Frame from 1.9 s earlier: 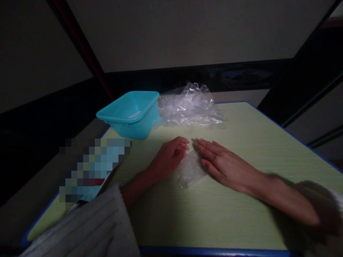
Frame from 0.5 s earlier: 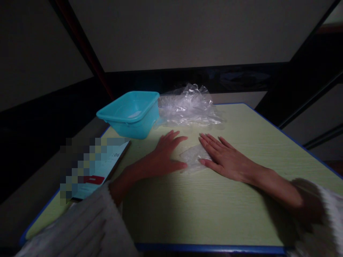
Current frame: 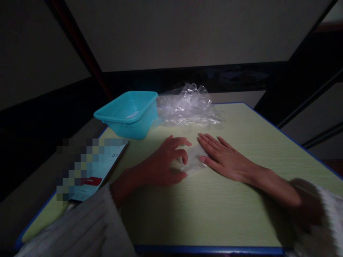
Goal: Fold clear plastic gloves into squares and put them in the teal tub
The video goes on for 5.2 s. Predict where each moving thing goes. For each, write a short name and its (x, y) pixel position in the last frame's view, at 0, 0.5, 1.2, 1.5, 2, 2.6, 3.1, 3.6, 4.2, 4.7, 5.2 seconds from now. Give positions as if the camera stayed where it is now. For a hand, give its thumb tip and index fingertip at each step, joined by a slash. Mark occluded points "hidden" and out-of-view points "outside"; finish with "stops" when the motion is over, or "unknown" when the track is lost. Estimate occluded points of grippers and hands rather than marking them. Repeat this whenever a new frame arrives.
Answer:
clear plastic glove: (193, 160) (194, 159) (195, 157) (195, 158) (193, 158) (193, 150) (194, 157) (196, 155) (200, 155) (192, 160) (191, 157)
left hand: (182, 173)/(185, 167) (180, 167)/(183, 174) (182, 167)/(182, 174) (182, 171)/(181, 161) (178, 169)/(180, 155) (213, 185)/(203, 158) (202, 183)/(189, 155) (200, 185)/(188, 154) (192, 174)/(191, 141) (180, 158)/(185, 139) (186, 169)/(190, 170)
right hand: (199, 158)/(197, 139) (202, 153)/(196, 139) (202, 154)/(197, 139) (202, 154)/(196, 139) (200, 156)/(196, 139) (199, 156)/(194, 141) (199, 156)/(195, 140) (204, 154)/(201, 139) (216, 140)/(206, 135) (208, 159)/(205, 162) (204, 174)/(206, 176)

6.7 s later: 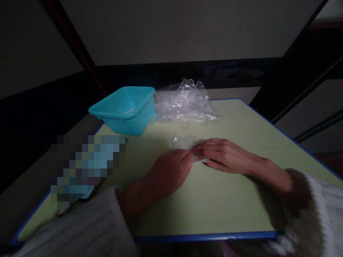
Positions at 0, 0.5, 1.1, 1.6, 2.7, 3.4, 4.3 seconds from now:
left hand: (190, 162)/(193, 162) (183, 155)/(188, 153) (179, 147)/(169, 128) (177, 147)/(168, 126) (186, 160)/(184, 142) (185, 159)/(185, 141) (183, 148)/(187, 147)
right hand: (203, 162)/(195, 160) (201, 150)/(203, 155) (192, 142)/(201, 145) (195, 138)/(194, 124) (185, 171)/(180, 142) (187, 162)/(183, 145) (199, 144)/(196, 146)

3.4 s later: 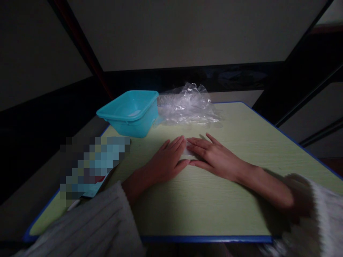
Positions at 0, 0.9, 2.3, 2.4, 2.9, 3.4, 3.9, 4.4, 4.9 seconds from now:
clear plastic glove: (187, 150) (191, 148) (192, 151) (191, 153) (190, 152) (193, 157) (194, 157) (189, 149) (192, 155)
left hand: (187, 161)/(187, 144) (185, 150)/(190, 149) (180, 139)/(192, 145) (181, 142)/(191, 144) (180, 141)/(187, 139) (185, 144)/(192, 143) (186, 144)/(193, 142) (180, 137)/(188, 133) (185, 141)/(193, 137)
right hand: (189, 164)/(185, 148) (201, 146)/(198, 149) (206, 160)/(197, 164) (204, 163)/(195, 167) (214, 146)/(203, 146) (199, 150)/(191, 126) (199, 147)/(191, 128) (200, 159)/(190, 130) (197, 161)/(185, 147)

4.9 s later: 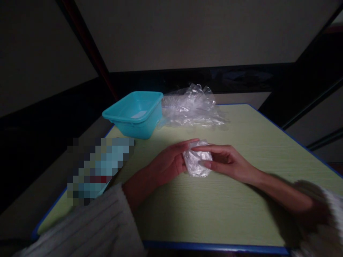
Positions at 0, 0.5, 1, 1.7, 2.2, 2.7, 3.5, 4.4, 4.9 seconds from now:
clear plastic glove: (198, 159) (199, 152) (198, 151) (201, 150) (205, 138) (194, 125) (209, 93) (192, 134) (190, 137)
teal plastic tub: (136, 114) (136, 114) (136, 114) (136, 114) (136, 114) (136, 110) (167, 106) (215, 126) (216, 127)
left hand: (190, 145)/(199, 140) (200, 149)/(200, 145) (202, 152)/(201, 149) (203, 156)/(202, 152) (200, 151)/(200, 150) (145, 124)/(146, 114) (162, 134)/(176, 131) (196, 160)/(204, 159) (198, 160)/(205, 159)
right hand: (203, 165)/(191, 151) (202, 156)/(193, 142) (201, 158)/(193, 148) (203, 150)/(197, 136) (205, 140)/(203, 122) (193, 125)/(191, 110) (208, 95)/(208, 73) (205, 134)/(181, 127) (197, 137)/(183, 125)

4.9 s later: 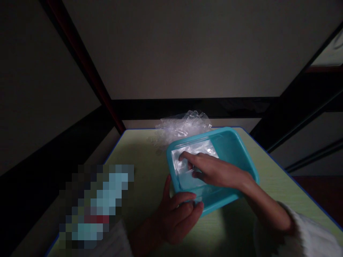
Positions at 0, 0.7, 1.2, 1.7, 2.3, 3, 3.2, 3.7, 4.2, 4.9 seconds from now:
clear plastic glove: (188, 173) (188, 173) (188, 172) (187, 172) (187, 169) (184, 167) (174, 158) (143, 143) stops
teal plastic tub: (212, 170) (211, 170) (208, 167) (204, 166) (203, 164) (194, 159) (180, 148) (141, 137) (137, 138) (138, 138)
left hand: (196, 211)/(202, 206) (193, 206)/(201, 204) (191, 205)/(200, 203) (189, 200)/(197, 200) (188, 199)/(196, 199) (180, 192)/(190, 192) (172, 180)/(179, 179) (147, 155)/(150, 152) (145, 152)/(147, 147) (149, 152)/(148, 141)
right hand: (195, 174)/(181, 160) (190, 168)/(187, 168) (199, 177)/(181, 176) (200, 169)/(188, 170) (196, 166)/(185, 166) (198, 147)/(186, 144) (210, 136)/(197, 134) (204, 140)/(195, 141) (201, 142)/(193, 141) (191, 150)/(185, 145)

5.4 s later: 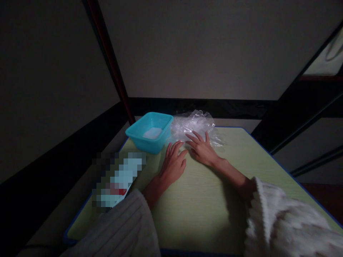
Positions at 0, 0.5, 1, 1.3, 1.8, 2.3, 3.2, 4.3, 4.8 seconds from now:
clear plastic glove: (185, 140) (182, 142) (194, 170) (196, 175) (207, 179) (197, 178) (207, 179) (201, 167) (195, 174)
left hand: (183, 159)/(188, 153) (180, 156)/(185, 147) (195, 170)/(196, 172) (195, 168)/(192, 167) (187, 159)/(186, 164) (187, 157)/(184, 167) (189, 161)/(185, 171) (185, 153)/(181, 163) (181, 154)/(179, 162)
right hand: (194, 149)/(185, 143) (193, 155)/(180, 144) (204, 177)/(202, 157) (202, 178)/(202, 163) (206, 175)/(205, 162) (206, 175)/(203, 178) (217, 154)/(213, 156) (222, 155)/(220, 154) (223, 189)/(213, 190)

